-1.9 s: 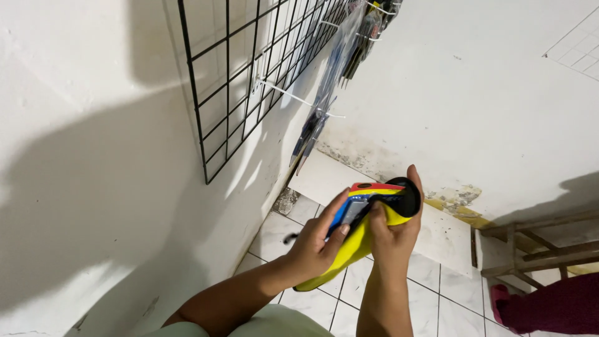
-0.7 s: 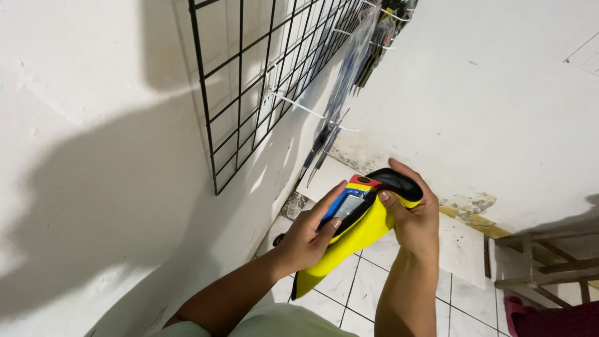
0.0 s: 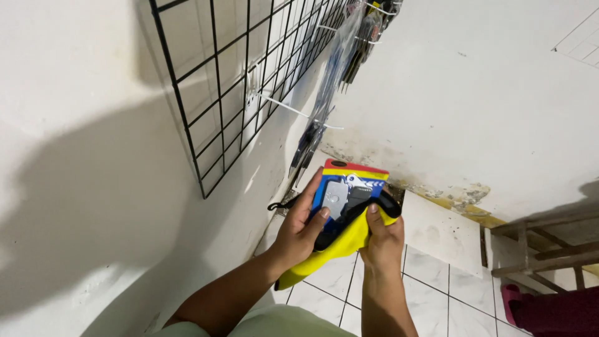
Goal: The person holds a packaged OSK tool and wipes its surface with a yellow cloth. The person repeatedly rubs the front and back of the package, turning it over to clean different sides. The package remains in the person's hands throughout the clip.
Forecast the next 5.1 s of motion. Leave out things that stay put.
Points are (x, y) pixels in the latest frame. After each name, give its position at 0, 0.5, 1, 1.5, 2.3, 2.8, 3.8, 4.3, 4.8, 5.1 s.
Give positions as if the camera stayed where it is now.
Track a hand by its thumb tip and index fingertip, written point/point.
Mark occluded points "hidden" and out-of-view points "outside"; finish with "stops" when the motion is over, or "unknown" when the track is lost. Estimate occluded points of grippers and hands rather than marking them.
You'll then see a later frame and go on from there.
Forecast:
blue OSK brake pad package: (348, 197) (350, 204) (353, 196) (353, 193) (355, 215) (344, 219) (350, 232) (347, 239) (355, 232) (349, 230)
yellow and black cloth: (348, 236) (357, 247) (344, 239) (348, 239) (370, 246) (357, 250) (352, 268) (357, 269) (353, 268) (348, 260)
left hand: (328, 211)/(321, 169) (324, 210)/(323, 169) (337, 210)/(338, 213) (348, 219)/(341, 195) (336, 233)/(342, 197) (327, 245)/(338, 201) (326, 265)/(342, 213) (329, 259)/(346, 217) (334, 255)/(344, 215) (324, 253)/(332, 214)
right hand: (374, 202)/(370, 201) (376, 204)/(382, 192) (360, 223)/(362, 214) (367, 220)/(370, 210) (379, 208)/(405, 186) (368, 207)/(383, 188) (350, 238)/(352, 204) (376, 223)/(381, 203) (375, 223)/(390, 225) (360, 222)/(373, 221)

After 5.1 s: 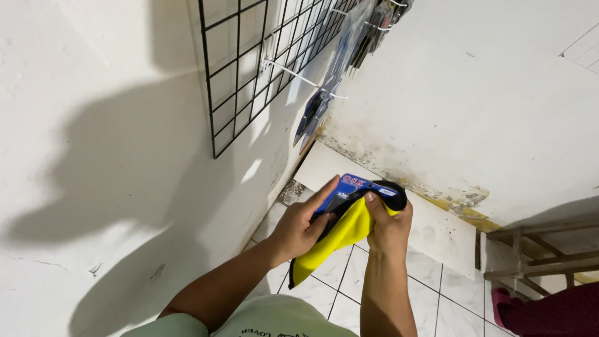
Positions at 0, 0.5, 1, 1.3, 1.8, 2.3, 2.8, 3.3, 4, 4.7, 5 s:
blue OSK brake pad package: (352, 197) (353, 195) (348, 204) (338, 201) (344, 184) (343, 174) (350, 158) (349, 154) (352, 170) (346, 188) (342, 183)
yellow and black cloth: (348, 227) (339, 232) (341, 237) (339, 237) (341, 218) (346, 211) (341, 207) (343, 197) (344, 218) (345, 234) (329, 235)
left hand: (326, 217)/(337, 177) (319, 224)/(334, 191) (321, 230)/(336, 201) (321, 222)/(327, 182) (322, 204)/(330, 164) (329, 192)/(333, 152) (332, 172)/(324, 130) (329, 168)/(326, 128) (335, 186)/(331, 140) (329, 207)/(328, 161) (323, 198)/(315, 150)
right hand: (363, 191)/(375, 191) (341, 199)/(378, 180) (360, 191)/(372, 194) (380, 184)/(372, 195) (363, 178)/(369, 180) (395, 167)/(377, 168) (373, 179)/(362, 174) (380, 166)/(369, 160) (385, 182)/(376, 178) (385, 188)/(377, 186) (362, 203)/(357, 202)

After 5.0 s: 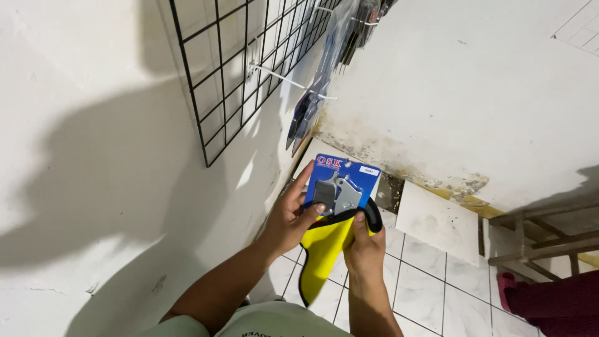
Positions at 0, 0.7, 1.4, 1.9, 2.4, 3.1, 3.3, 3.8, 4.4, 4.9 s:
blue OSK brake pad package: (339, 190) (338, 183) (344, 206) (336, 197) (340, 203) (342, 205) (341, 208) (338, 193) (343, 203) (343, 208)
yellow and black cloth: (328, 242) (321, 241) (367, 237) (340, 238) (342, 237) (344, 232) (343, 236) (343, 233) (352, 231) (364, 227)
left hand: (320, 207)/(310, 160) (322, 198)/(309, 152) (325, 207)/(330, 202) (317, 196)/(324, 196) (321, 205)/(329, 201) (323, 208)/(329, 205) (326, 213)/(333, 211) (316, 193)/(323, 191) (324, 207)/(330, 209) (331, 210)/(337, 213)
right hand: (360, 209)/(355, 208) (353, 206)/(349, 204) (370, 187)/(376, 193) (359, 205)/(361, 204) (368, 202)/(366, 204) (360, 192)/(364, 199) (379, 185)/(373, 197) (360, 201)/(363, 203) (376, 192)/(374, 200) (360, 185)/(363, 192)

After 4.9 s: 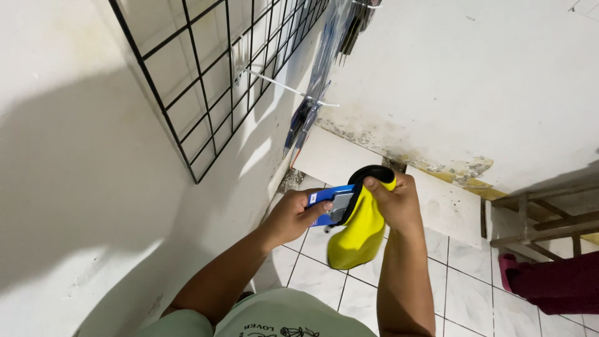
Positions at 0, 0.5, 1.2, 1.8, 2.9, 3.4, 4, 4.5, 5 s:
blue OSK brake pad package: (340, 203) (337, 181) (336, 210) (341, 199) (340, 187) (339, 175) (345, 175) (350, 169) (353, 168)
yellow and black cloth: (362, 222) (344, 216) (361, 217) (361, 218) (348, 219) (333, 230) (336, 225) (353, 206) (356, 204)
left hand: (327, 206)/(333, 208) (320, 190)/(325, 192) (333, 213)/(342, 202) (330, 203)/(340, 193) (324, 197)/(332, 182) (323, 184)/(328, 167) (327, 187)/(331, 171) (338, 183)/(336, 172) (342, 188)/(340, 176)
right hand: (356, 178)/(361, 185) (365, 179)/(368, 184) (349, 186)/(359, 197) (358, 190)/(363, 186) (368, 168)/(372, 179) (360, 185)/(350, 196) (373, 179)/(362, 181) (360, 205)/(386, 163) (347, 211)/(353, 177)

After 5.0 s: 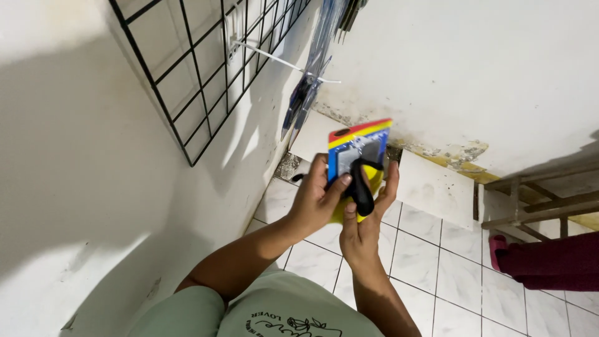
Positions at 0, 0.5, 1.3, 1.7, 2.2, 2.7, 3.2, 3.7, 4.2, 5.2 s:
blue OSK brake pad package: (357, 157) (348, 154) (343, 155) (343, 154) (344, 154) (358, 168) (357, 172) (339, 163) (337, 170) (334, 168)
yellow and black cloth: (359, 194) (343, 205) (344, 217) (344, 216) (344, 213) (352, 211) (350, 218) (338, 219) (334, 231) (336, 220)
left hand: (346, 177)/(343, 165) (337, 172)/(334, 160) (328, 172)/(328, 158) (334, 172)/(333, 161) (336, 171)/(334, 163) (343, 196)/(346, 176) (336, 199)/(337, 184) (324, 185)/(325, 163) (324, 191)/(326, 170) (323, 189)/(323, 163)
right hand: (350, 201)/(357, 167) (345, 209)/(348, 171) (359, 203)/(358, 176) (354, 205)/(353, 179) (357, 204)/(355, 178) (356, 205)/(372, 167) (353, 211)/(358, 176) (338, 213)/(341, 184) (337, 219)/(341, 188) (347, 209)/(368, 172)

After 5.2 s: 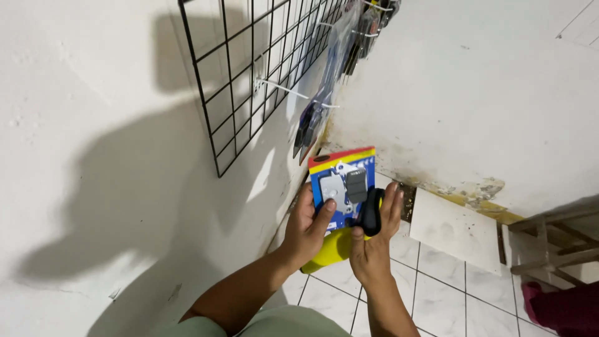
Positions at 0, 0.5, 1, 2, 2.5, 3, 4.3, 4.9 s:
blue OSK brake pad package: (343, 187) (354, 218) (372, 182) (366, 187) (356, 170) (356, 166) (343, 177) (343, 175)
yellow and black cloth: (346, 236) (372, 260) (352, 246) (406, 219) (361, 188) (366, 181) (341, 206) (345, 208)
left hand: (333, 206)/(333, 183) (342, 224)/(353, 213) (362, 219)/(364, 184) (347, 197)/(344, 156) (343, 195)/(342, 144) (334, 193)/(344, 149) (331, 201)/(332, 156) (328, 196)/(330, 152)
right hand: (356, 225)/(375, 191) (381, 207)/(375, 210) (389, 209)/(375, 204) (421, 221)/(401, 178) (356, 192)/(359, 168) (341, 199)/(343, 173) (329, 206)/(344, 168) (345, 199)/(362, 163)

